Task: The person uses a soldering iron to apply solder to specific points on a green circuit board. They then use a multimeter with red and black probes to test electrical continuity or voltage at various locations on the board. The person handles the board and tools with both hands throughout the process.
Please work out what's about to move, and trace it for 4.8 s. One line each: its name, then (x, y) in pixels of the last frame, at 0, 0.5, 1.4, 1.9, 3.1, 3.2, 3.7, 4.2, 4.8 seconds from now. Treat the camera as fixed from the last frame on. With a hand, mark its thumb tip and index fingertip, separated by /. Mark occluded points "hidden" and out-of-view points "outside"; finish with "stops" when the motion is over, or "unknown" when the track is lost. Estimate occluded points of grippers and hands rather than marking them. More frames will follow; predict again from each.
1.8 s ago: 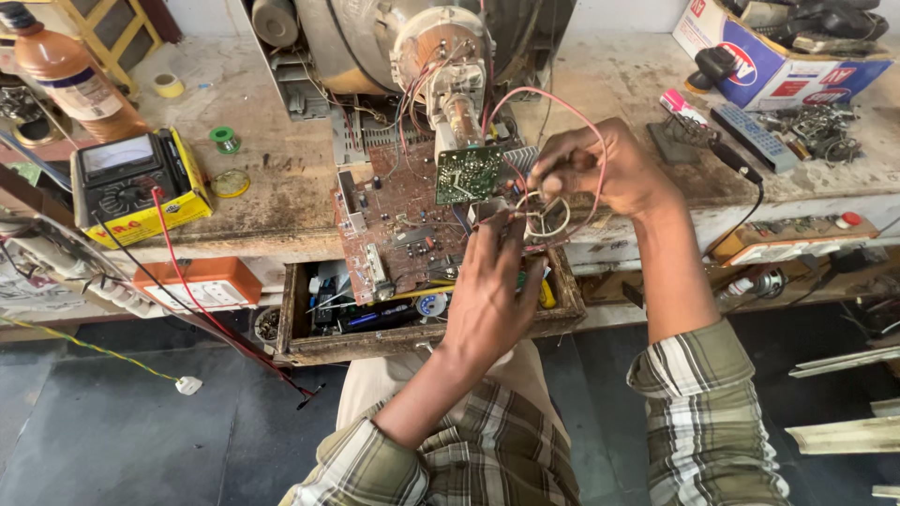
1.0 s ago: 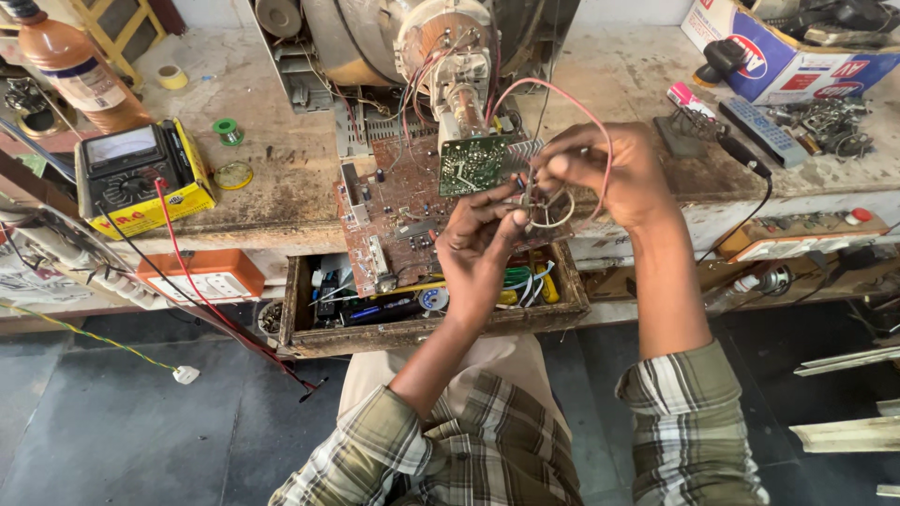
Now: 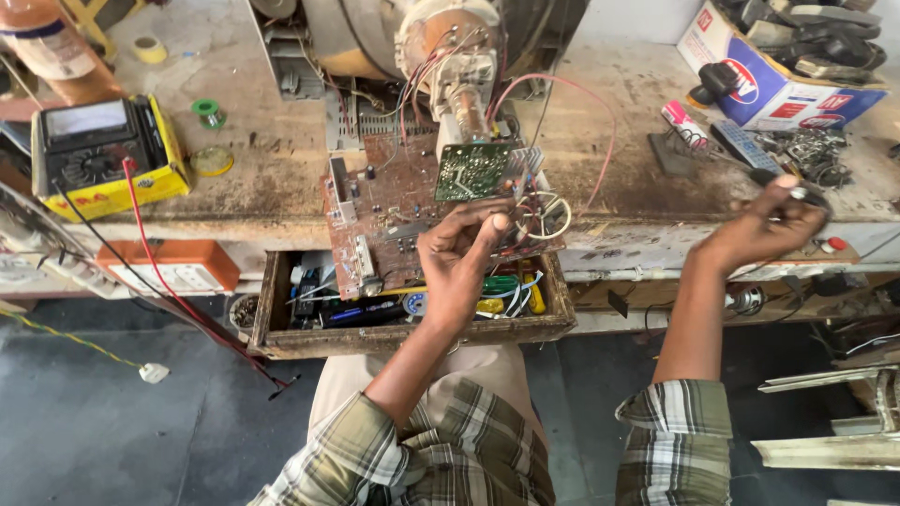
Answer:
black-handled soldering iron: (759, 174) (614, 264) (544, 248) (541, 241) (557, 247) (560, 245) (563, 247) (634, 250) (771, 189)
left hand: (498, 223)/(503, 212) (482, 214)/(490, 204) (462, 212)/(473, 209) (457, 211)/(470, 210) (455, 208)/(471, 208) (457, 209)/(470, 208) (460, 208)/(471, 207) (467, 204)/(478, 204) (481, 207)/(484, 204)
right hand: (786, 182)/(790, 193) (714, 302)/(731, 275) (618, 276)/(623, 251) (616, 263)/(616, 242) (610, 274)/(623, 252) (609, 275)/(620, 253) (604, 279)/(618, 256) (676, 287)/(684, 265) (792, 200)/(788, 200)

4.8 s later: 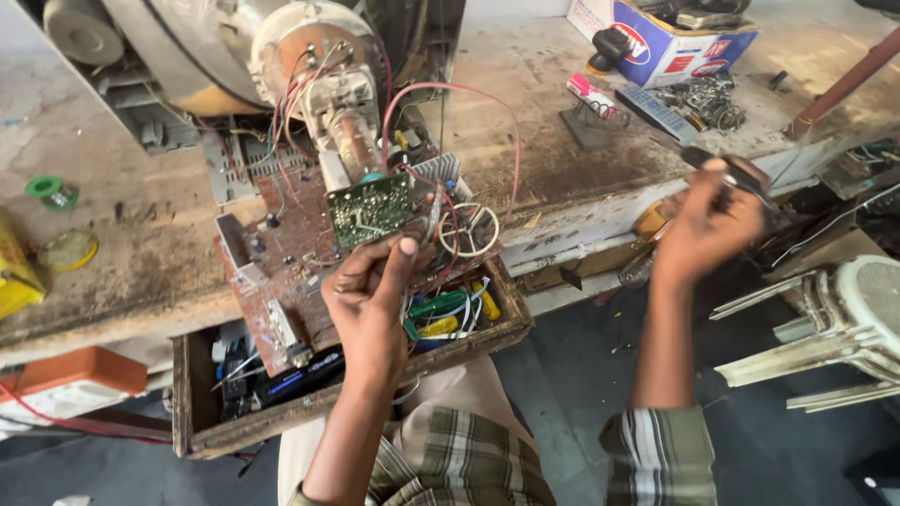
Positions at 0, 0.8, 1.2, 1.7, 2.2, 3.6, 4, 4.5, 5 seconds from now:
black-handled soldering iron: (695, 156) (691, 148) (653, 131) (634, 130) stops
large green and brown circuit board: (337, 253) (337, 253) (337, 253) (337, 253) (392, 258) (346, 317) (318, 328) (330, 323) (319, 312)
left hand: (405, 248)/(409, 239) (336, 306)/(342, 295) (256, 280)/(226, 248) (256, 307)/(234, 216) (271, 313)/(284, 229) (156, 358)/(177, 349) (125, 384)/(148, 422) (128, 393)/(133, 425) (150, 453)/(191, 468)
right hand: (717, 165)/(713, 164) (708, 154)/(699, 156) (668, 140)/(664, 145) (542, 230)/(539, 219) (536, 241)/(524, 227) (465, 224)/(466, 231) (462, 196)/(459, 199) (351, 144)/(346, 134) (385, 167)/(380, 158)

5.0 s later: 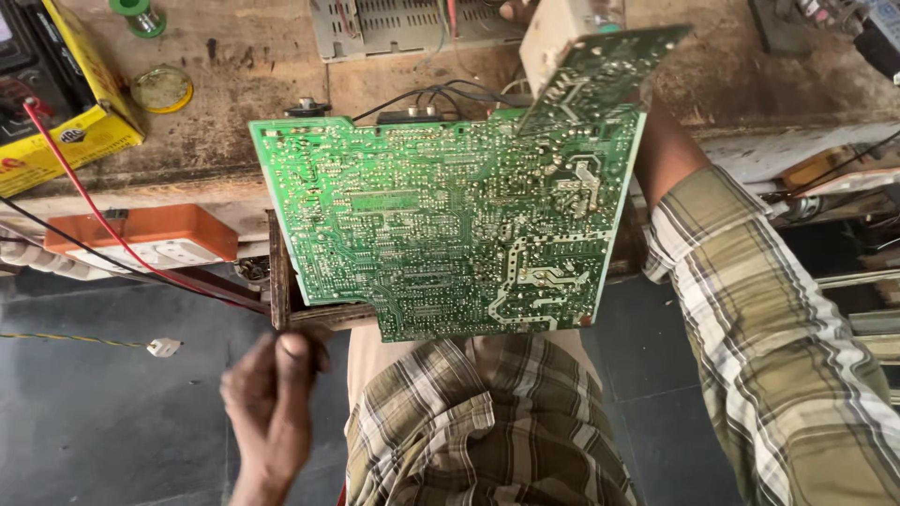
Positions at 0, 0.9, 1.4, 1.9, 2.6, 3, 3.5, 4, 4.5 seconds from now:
black power cord with plug: hidden hidden (840, 225) (570, 380) (547, 389) (560, 384) (560, 404) (530, 409) (395, 421)
left hand: (294, 332)/(325, 352) (448, 384)/(461, 389) (598, 406)/(590, 357) (535, 383)/(533, 364) (515, 397)/(515, 378) (541, 416)/(537, 394) (530, 415)/(532, 408) (452, 396)/(463, 415) (84, 442)/(148, 427)
right hand: (554, 51)/(547, 38) (710, 28)/(727, 4) (890, 242)/(880, 233) (623, 391)/(628, 360) (585, 387)/(596, 376) (591, 428)/(594, 365) (616, 391)/(616, 372) (636, 385)/(635, 383) (680, 373)/(686, 382)

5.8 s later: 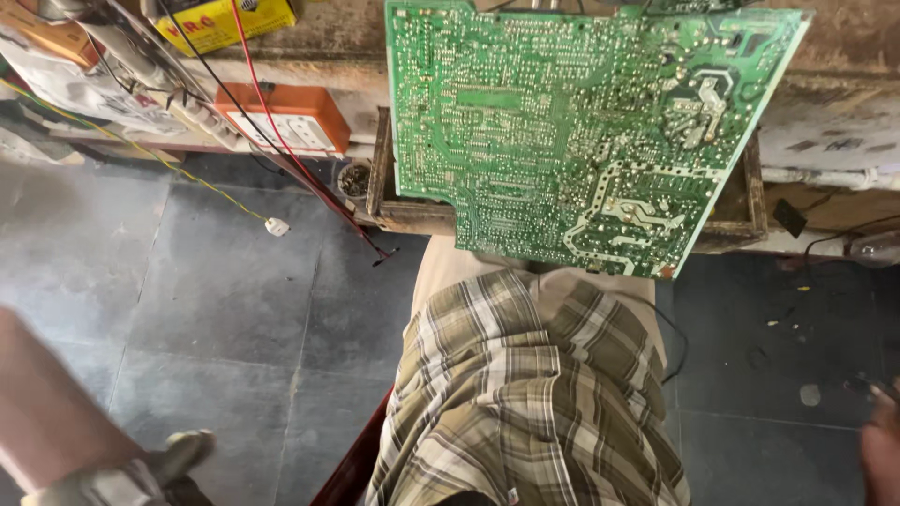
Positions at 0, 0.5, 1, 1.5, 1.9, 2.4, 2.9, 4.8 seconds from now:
black power cord with plug: (619, 295) (611, 352) (352, 285) (385, 320) (425, 339) (435, 325) (478, 314) (500, 296)
left hand: outside/(1, 267) (566, 403)/(585, 350) (162, 237)/(152, 228) (80, 278)/(98, 270) (360, 292)/(400, 275) (614, 310)/(613, 327) (634, 349)/(619, 363) (639, 293)/(637, 293)
right hand: (835, 381)/(844, 381) (621, 377)/(629, 358) (617, 376)/(599, 367) (735, 394)/(730, 379) (695, 390)/(682, 369) (579, 397)/(567, 384) (655, 331)/(650, 314) unknown

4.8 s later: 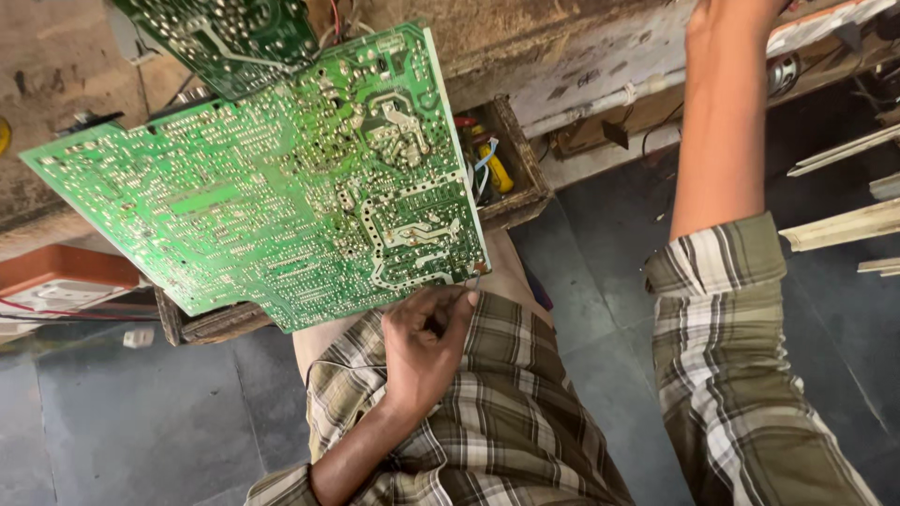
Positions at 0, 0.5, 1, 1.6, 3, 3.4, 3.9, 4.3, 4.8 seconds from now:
black-handled soldering iron: hidden hidden hidden (628, 285) (574, 287) (568, 310) (562, 319) (558, 319) (557, 312)
left hand: (467, 298)/(467, 299) (470, 295)/(465, 292) (461, 290)/(462, 287) (469, 283)/(465, 278) (466, 277)/(461, 275) (465, 276)/(459, 275) (467, 274)/(460, 273) (466, 271)/(457, 268) (466, 270)/(458, 265)

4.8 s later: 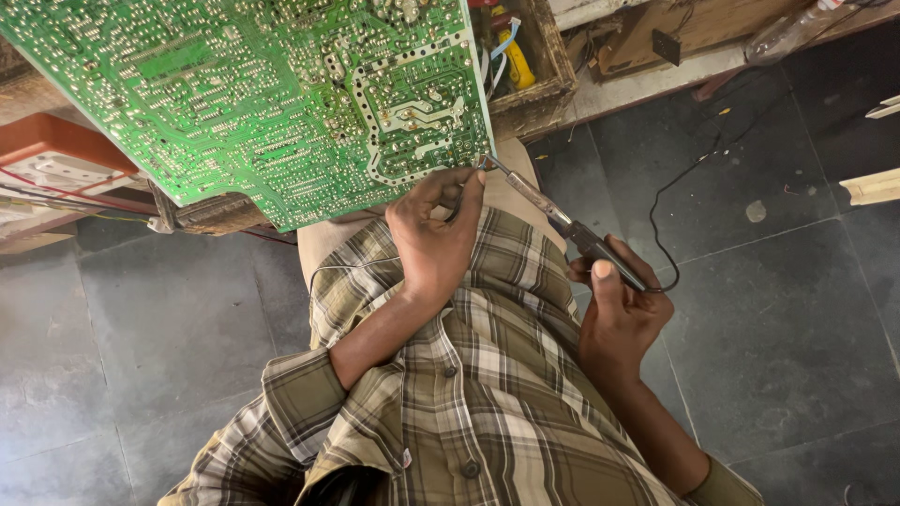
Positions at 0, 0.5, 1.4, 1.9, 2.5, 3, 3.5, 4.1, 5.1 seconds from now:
black-handled soldering iron: (578, 233) (575, 228) (574, 231) (574, 235) (573, 234) (576, 234) (597, 226) (600, 223) (609, 211)
left hand: (479, 177)/(470, 172) (480, 177)/(472, 174) (482, 177)/(474, 172) (483, 175)/(474, 169) (482, 173)/(473, 169) (481, 170)/(472, 167) (480, 170)/(471, 165) (477, 170)/(471, 171) (470, 157)/(469, 156)
right hand: (603, 264)/(607, 238) (610, 253)/(595, 238) (605, 265)/(600, 240) (597, 267)/(599, 243) (595, 267)/(601, 242) (599, 270)/(606, 241) (624, 265)/(629, 237) (627, 258)/(631, 230) (636, 253)/(648, 220)

